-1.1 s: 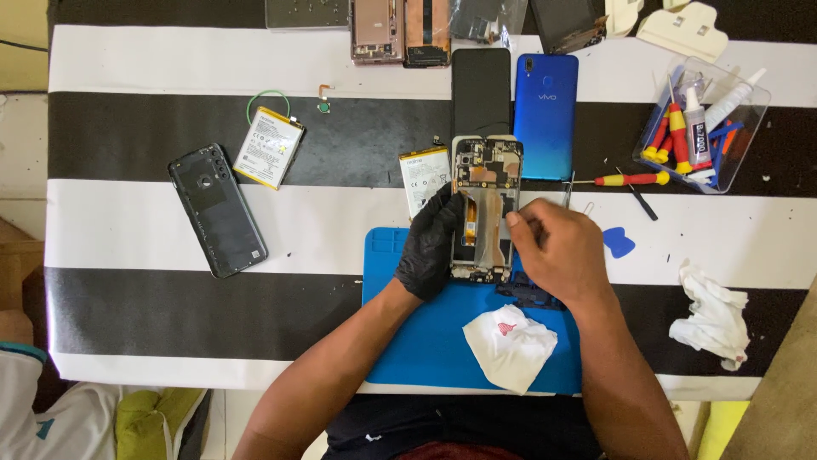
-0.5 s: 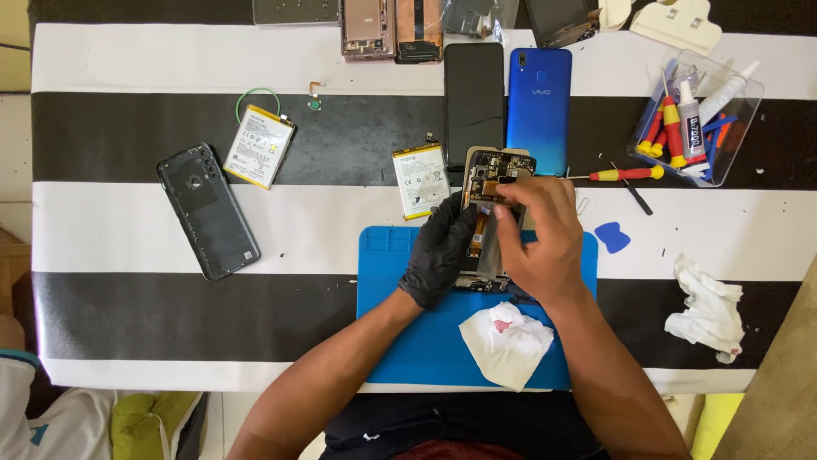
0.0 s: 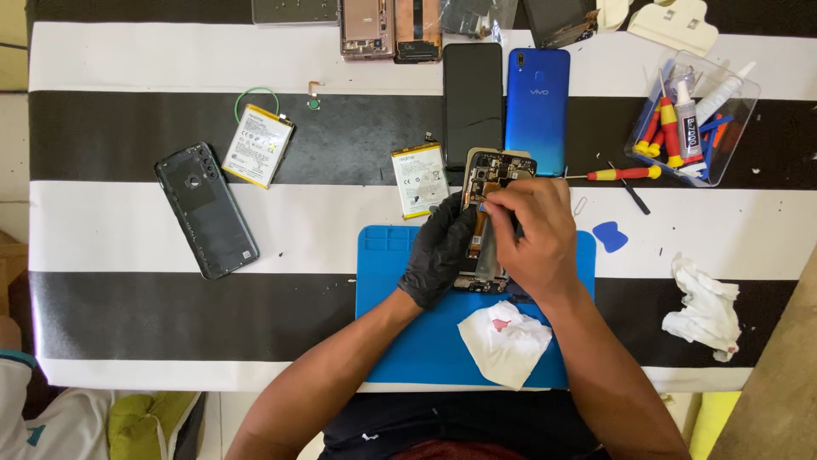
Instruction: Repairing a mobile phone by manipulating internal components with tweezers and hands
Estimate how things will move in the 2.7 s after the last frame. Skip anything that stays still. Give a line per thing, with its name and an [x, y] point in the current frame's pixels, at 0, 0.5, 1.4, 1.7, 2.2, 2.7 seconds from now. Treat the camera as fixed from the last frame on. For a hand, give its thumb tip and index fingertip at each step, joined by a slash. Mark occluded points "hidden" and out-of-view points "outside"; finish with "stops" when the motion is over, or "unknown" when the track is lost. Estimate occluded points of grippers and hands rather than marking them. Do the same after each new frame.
left hand: [444, 210]/[453, 193] [440, 206]/[457, 193] [470, 217]/[461, 183] [469, 219]/[458, 186] [469, 215]/[459, 186] [464, 212]/[461, 185]
right hand: [493, 197]/[489, 198] [487, 198]/[486, 200] [486, 203]/[482, 207] [478, 209]/[479, 216] [475, 211]/[475, 213] [503, 205]/[509, 202]

